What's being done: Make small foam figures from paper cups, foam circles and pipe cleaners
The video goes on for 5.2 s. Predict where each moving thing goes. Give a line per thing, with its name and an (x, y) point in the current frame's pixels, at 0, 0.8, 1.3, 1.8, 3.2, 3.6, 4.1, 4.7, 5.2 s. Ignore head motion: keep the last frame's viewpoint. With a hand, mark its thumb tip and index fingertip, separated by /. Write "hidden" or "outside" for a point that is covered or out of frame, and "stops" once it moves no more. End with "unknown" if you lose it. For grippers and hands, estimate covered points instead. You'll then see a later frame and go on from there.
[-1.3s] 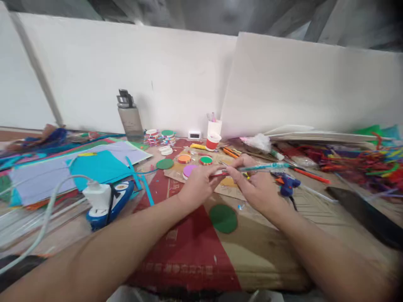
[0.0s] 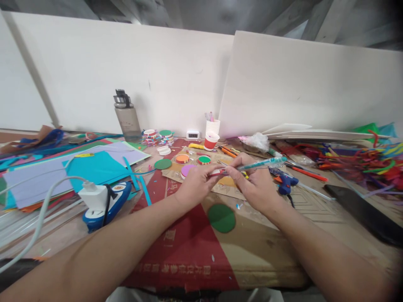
teal pen: (259, 164) (252, 165) (253, 172) (242, 181) (263, 163) (261, 160) (266, 161) (261, 165) (258, 165)
purple foam disc with red cup rim: (218, 173) (214, 157) (220, 160) (216, 170) stops
purple foam disc with white cup rim: hidden (215, 155) (220, 157) (216, 166) (214, 165) (214, 166) stops
left hand: (223, 175)/(230, 170) (210, 153)/(209, 151) (219, 165)/(214, 158) (223, 171)/(221, 167) (219, 168)/(221, 162) (219, 169)/(222, 165) (219, 170)/(222, 167) (219, 172)/(225, 169) (220, 173)/(225, 170)
right hand: (228, 167)/(229, 173) (229, 157)/(226, 153) (229, 164)/(226, 163) (224, 175)/(219, 170) (232, 161)/(229, 164) (231, 160)/(230, 168) (235, 160)/(233, 169) (230, 165)/(227, 171) (228, 165)/(227, 173)

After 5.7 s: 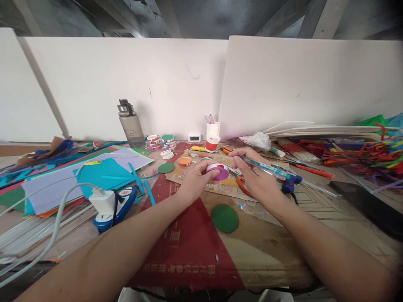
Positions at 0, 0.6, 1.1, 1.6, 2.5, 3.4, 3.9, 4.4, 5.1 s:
teal pen: (263, 168) (227, 183) (231, 182) (228, 188) (229, 193) (246, 168) (236, 180) (240, 196) (240, 196)
purple foam disc with red cup rim: (218, 172) (216, 173) (215, 173) (196, 163) (206, 167) (225, 166) (210, 164) (209, 167) (203, 163)
purple foam disc with white cup rim: (217, 169) (216, 174) (217, 173) (217, 184) (218, 189) (218, 195) stops
left hand: (223, 171)/(222, 167) (221, 167)/(220, 167) (213, 158)/(227, 167) (188, 147)/(204, 157) (205, 155)/(213, 163) (221, 168)/(218, 159) (212, 160)/(210, 161) (213, 165)/(212, 163) (207, 159)/(205, 159)
right hand: (236, 158)/(230, 159) (217, 182)/(211, 162) (212, 188)/(216, 166) (215, 196)/(218, 177) (219, 203)/(219, 183) (229, 169)/(220, 166) (234, 180)/(222, 169) (229, 179)/(217, 170) (245, 181)/(240, 174)

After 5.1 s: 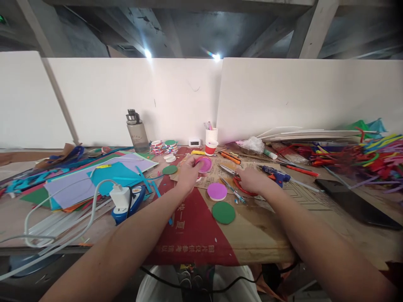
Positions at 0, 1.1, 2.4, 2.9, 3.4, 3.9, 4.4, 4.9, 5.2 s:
purple foam disc with red cup rim: (203, 164) (194, 154) (196, 155) stops
scissors with red and yellow handles: (238, 177) (219, 170) stops
left hand: (206, 161)/(205, 160) (196, 152)/(196, 147) (203, 158)/(201, 152) (203, 158)/(202, 151) stops
right hand: (240, 181)/(237, 175) (220, 179)/(225, 188) (220, 180)/(225, 193) (219, 179)/(226, 192) (217, 178)/(226, 191) (219, 178)/(226, 191) (219, 177)/(227, 192) stops

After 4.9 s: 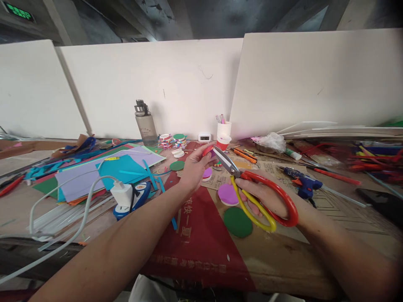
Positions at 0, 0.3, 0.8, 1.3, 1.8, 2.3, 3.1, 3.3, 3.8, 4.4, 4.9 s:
right hand: (234, 180)/(246, 202) (235, 182)/(247, 201) (234, 185)/(248, 198) (236, 185)/(248, 197) (232, 185)/(243, 195) (234, 185)/(245, 200) (235, 186)/(245, 198) (233, 187)/(243, 195) (231, 193)/(230, 192) (229, 187)/(238, 195) (227, 188)/(241, 195)

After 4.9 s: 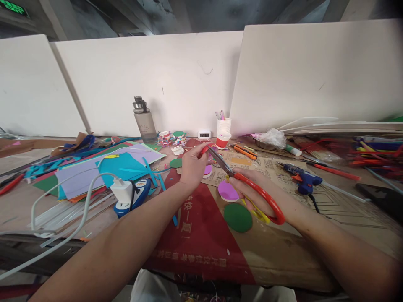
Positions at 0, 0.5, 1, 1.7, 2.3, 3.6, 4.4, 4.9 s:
scissors with red and yellow handles: (232, 174) (232, 174) (233, 175) (232, 174) (245, 160) (242, 163) (241, 165) (241, 166)
left hand: (210, 152)/(213, 143) (209, 154)/(213, 143) (209, 155)/(214, 144) (207, 153)/(211, 145) (208, 147)/(206, 145) (208, 151)/(206, 147) (210, 152)/(210, 149) (209, 154)/(209, 150)
right hand: (226, 184)/(240, 191) (228, 186)/(239, 192) (228, 190)/(235, 191) (226, 185)/(233, 190) (249, 166)/(240, 151) (245, 170)/(236, 158) stops

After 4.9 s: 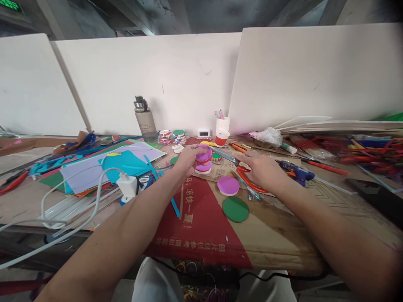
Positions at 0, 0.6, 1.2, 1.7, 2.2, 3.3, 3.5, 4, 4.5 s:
right hand: (241, 166)/(232, 156) (242, 166)/(232, 157) (241, 167)/(233, 154) (242, 167)/(233, 155) (245, 168)/(233, 158) (250, 167)/(238, 159) (247, 167)/(237, 157) stops

